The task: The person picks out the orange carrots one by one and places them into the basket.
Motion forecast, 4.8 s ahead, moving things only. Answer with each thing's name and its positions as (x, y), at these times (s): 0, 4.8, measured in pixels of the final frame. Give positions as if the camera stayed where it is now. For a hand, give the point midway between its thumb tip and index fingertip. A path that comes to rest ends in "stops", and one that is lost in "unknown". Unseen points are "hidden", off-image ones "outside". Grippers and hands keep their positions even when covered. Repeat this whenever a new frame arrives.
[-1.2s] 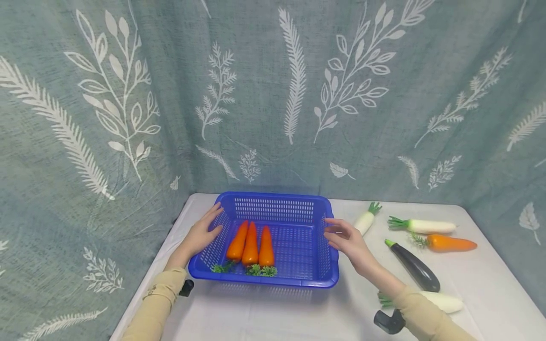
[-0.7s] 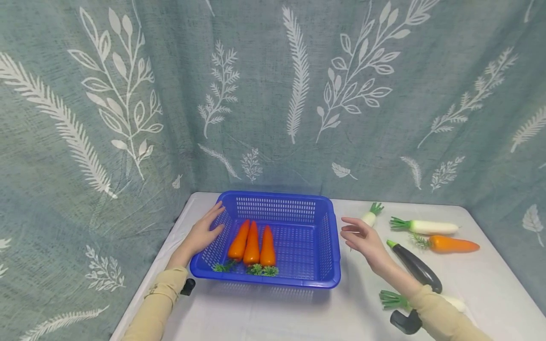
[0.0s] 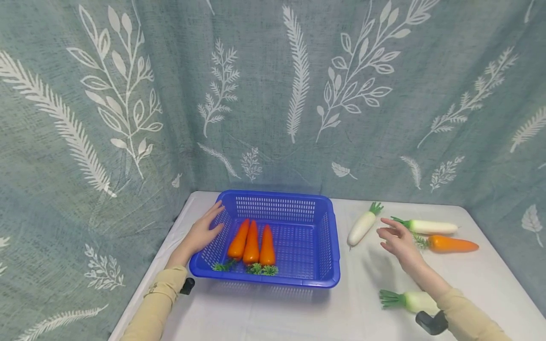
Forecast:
right hand: (365, 222) (416, 236)

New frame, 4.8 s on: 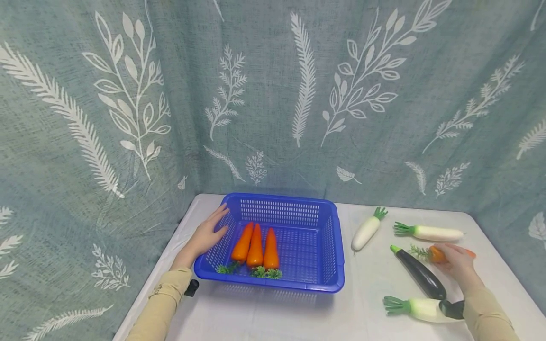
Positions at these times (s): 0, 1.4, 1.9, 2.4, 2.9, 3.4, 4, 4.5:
orange carrot with green leaves: (448, 254) hidden (430, 237) (412, 232) (397, 228) (382, 226) (366, 222) (350, 222)

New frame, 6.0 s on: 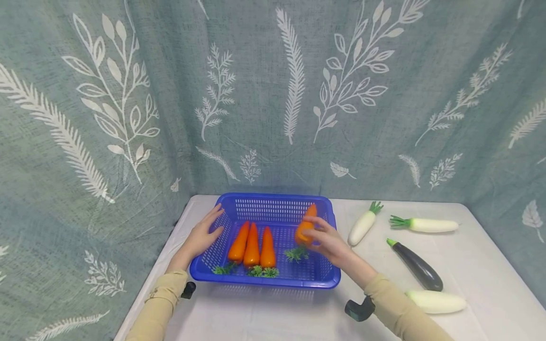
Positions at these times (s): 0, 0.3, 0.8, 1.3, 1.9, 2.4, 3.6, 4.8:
orange carrot with green leaves: (306, 225) (303, 229) (296, 233) (292, 236) (286, 243) stops
right hand: (292, 224) (288, 226) (280, 230) (275, 234) (270, 245) (267, 247) (268, 251) (276, 239)

